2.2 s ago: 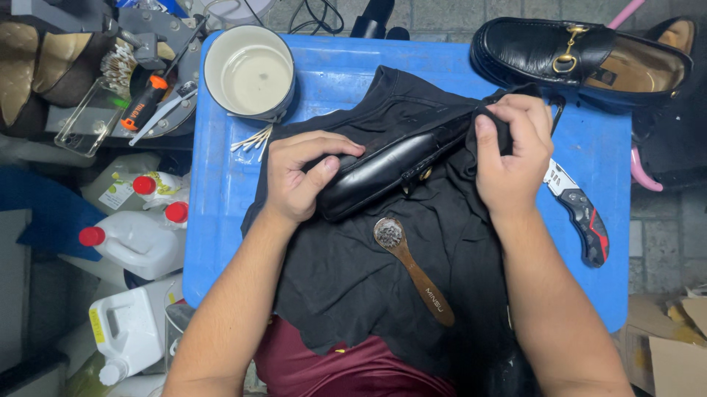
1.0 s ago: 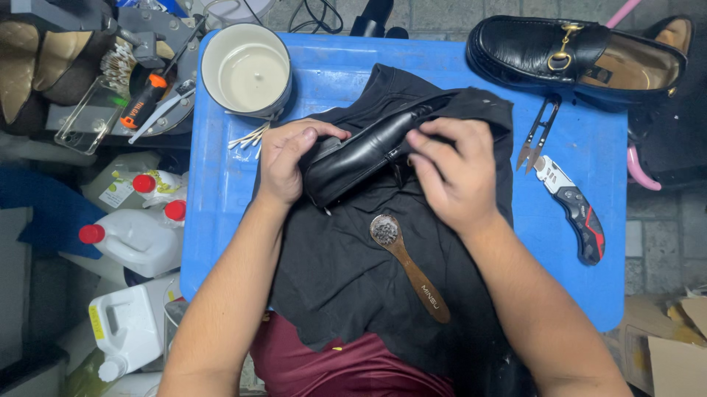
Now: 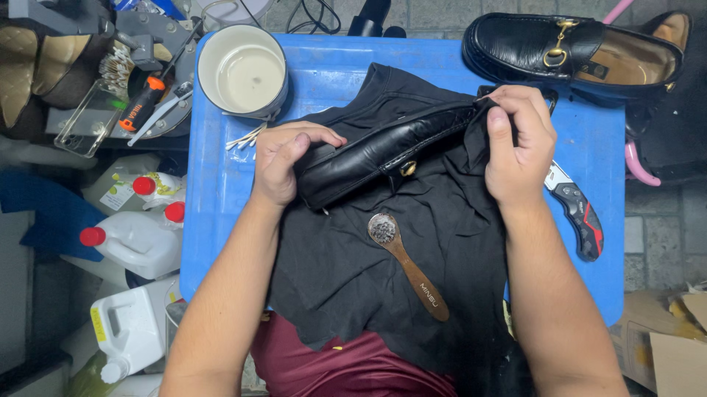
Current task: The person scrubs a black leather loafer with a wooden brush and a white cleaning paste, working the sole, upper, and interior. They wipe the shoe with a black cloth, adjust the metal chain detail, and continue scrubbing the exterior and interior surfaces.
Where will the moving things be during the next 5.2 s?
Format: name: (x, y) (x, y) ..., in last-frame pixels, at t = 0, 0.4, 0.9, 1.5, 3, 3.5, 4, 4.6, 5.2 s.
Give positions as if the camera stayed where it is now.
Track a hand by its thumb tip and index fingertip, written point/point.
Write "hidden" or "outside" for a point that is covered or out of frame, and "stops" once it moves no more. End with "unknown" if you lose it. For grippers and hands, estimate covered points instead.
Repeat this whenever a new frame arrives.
black leather loafer with gold buckle: (387, 150) (368, 157) (378, 164) (373, 166) (372, 170) (373, 170) (378, 152) (382, 149) (363, 156)
left hand: (304, 141)/(333, 146) (319, 164)/(317, 148) (314, 183)/(305, 159) (306, 179)/(297, 165) (309, 150)/(305, 152) (310, 152)/(305, 154) (316, 169)/(326, 136) (309, 150)/(325, 119) (311, 157)/(321, 129)
right hand: (494, 110)/(493, 106) (513, 116)/(516, 126) (438, 169)/(440, 130) (444, 181)/(445, 136) (424, 183)/(428, 130) (424, 180)/(430, 131) (444, 147)/(457, 107) (475, 119)/(473, 108) (407, 283)/(423, 260)

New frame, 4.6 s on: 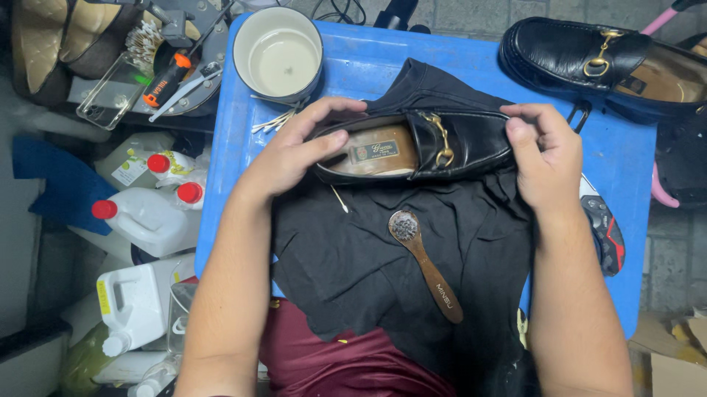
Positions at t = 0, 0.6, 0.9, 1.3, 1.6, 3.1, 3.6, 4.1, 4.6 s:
black leather loafer with gold buckle: (414, 146) (397, 150) (398, 158) (389, 162) (377, 165) (389, 163) stops
wooden-handled brush: (426, 265) (421, 257) (427, 256) (413, 124) (312, 56) (502, 161) (486, 175) (485, 148) (453, 141)
left hand: (344, 139)/(361, 109) (345, 147)/(355, 120) (358, 163)/(356, 128) (360, 141)/(350, 144) (357, 140)/(341, 146) stops
right hand: (511, 123)/(508, 112) (427, 282)/(445, 261) (433, 282)/(450, 259) (432, 162)/(456, 120) (330, 75)/(323, 37) (504, 180)/(509, 160) (493, 193)/(498, 172) (494, 169)/(503, 157) (470, 164)/(473, 143)

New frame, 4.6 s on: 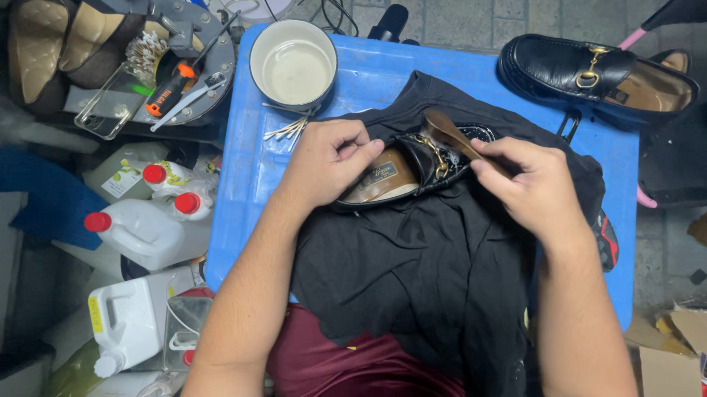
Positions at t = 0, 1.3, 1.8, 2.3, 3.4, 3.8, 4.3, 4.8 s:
wooden-handled brush: (467, 147) (460, 151) (488, 174) (466, 183) (471, 168) (508, 141) (520, 169) (527, 133)
left hand: (379, 148)/(360, 156) (368, 136)/(349, 162) (369, 138)/(349, 165) (370, 141)/(351, 166) (368, 140)/(348, 164) (368, 141)/(339, 163) stops
right hand: (484, 168)/(486, 148) (484, 174)/(475, 148) (494, 190)/(488, 169) (489, 194)/(485, 179) (486, 183)/(486, 167) (519, 160)/(521, 140) (532, 187)/(527, 165) (524, 153)/(537, 128)

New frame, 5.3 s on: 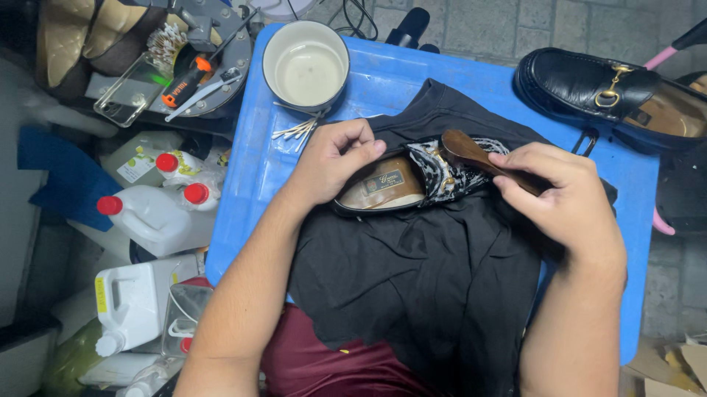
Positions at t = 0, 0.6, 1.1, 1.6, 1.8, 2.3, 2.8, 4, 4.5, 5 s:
wooden-handled brush: (492, 162) (482, 161) (484, 157) (467, 157) (504, 168) (507, 159) (509, 183) (491, 189) (496, 190) (549, 166)
right hand: (501, 185)/(503, 165) (491, 176)/(488, 155) (493, 176)/(512, 159) (481, 177)/(496, 172) (521, 176)/(536, 171) (529, 183)/(543, 177) (508, 202)/(509, 171) (500, 201)/(505, 177) (505, 206)/(507, 177) (544, 178)/(556, 159)

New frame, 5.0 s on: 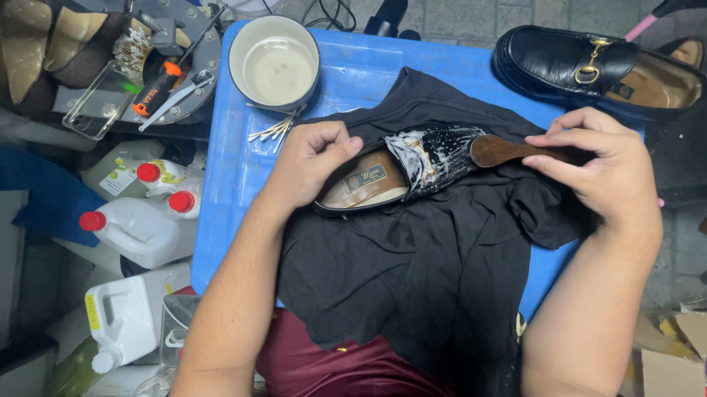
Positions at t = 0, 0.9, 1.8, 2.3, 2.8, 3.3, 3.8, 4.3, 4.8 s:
wooden-handled brush: (527, 151) (449, 139) (473, 154) (461, 155) (465, 178) (484, 174) (475, 176) (459, 182) (519, 143)
right hand: (522, 163)/(534, 144) (458, 154)/(466, 140) (479, 162)/(486, 146) (469, 173)/(475, 150) (478, 194)/(482, 169) (489, 188)/(489, 163) (489, 186)/(487, 161) (476, 193)/(474, 166) (525, 159)/(533, 131)

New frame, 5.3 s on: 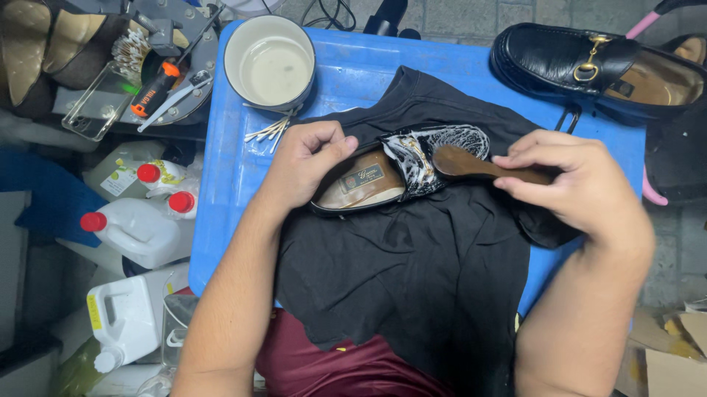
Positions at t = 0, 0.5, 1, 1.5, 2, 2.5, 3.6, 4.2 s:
wooden-handled brush: (490, 169) (500, 151) (511, 142) (453, 142) (461, 148) (424, 150) (472, 169) (480, 182)
right hand: (509, 191)/(508, 167) (500, 164)/(504, 143) (512, 164)/(522, 137) (465, 163)/(468, 142) (472, 166)/(475, 145) (443, 164)/(442, 144) (476, 186)/(474, 160) (485, 196)/(479, 172)

